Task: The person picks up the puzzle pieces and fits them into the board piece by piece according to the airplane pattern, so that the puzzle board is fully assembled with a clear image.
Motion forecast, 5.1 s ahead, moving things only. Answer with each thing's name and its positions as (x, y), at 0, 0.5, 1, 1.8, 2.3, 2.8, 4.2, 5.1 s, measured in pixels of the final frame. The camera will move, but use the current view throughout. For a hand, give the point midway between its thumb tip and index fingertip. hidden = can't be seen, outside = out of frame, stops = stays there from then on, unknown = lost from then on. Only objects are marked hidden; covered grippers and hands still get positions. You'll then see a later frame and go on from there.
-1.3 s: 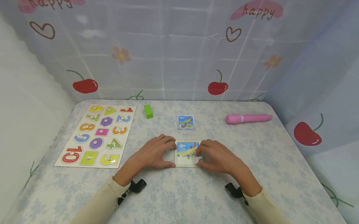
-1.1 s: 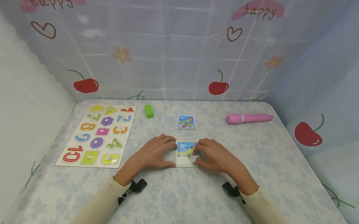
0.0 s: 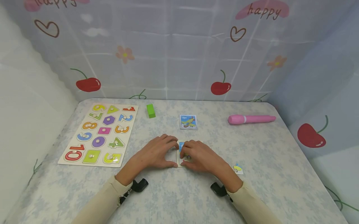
yellow and red puzzle piece: hidden hidden hidden hidden (230, 168) (229, 168) (195, 159) (192, 160)
right hand: (184, 162) (186, 161) (202, 159) (222, 163) (226, 168) (227, 170) (196, 161) (192, 163)

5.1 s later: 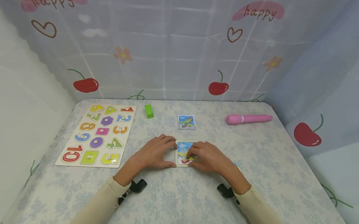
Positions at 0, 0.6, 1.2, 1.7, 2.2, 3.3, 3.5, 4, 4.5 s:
yellow and white puzzle piece: (238, 167) (238, 167) (238, 167) (238, 167) (238, 167) (236, 169) (233, 167) (222, 163) hidden
right hand: (190, 163) (190, 163) (196, 161) (214, 158) (230, 160) (236, 171) (233, 170) (221, 165) unknown

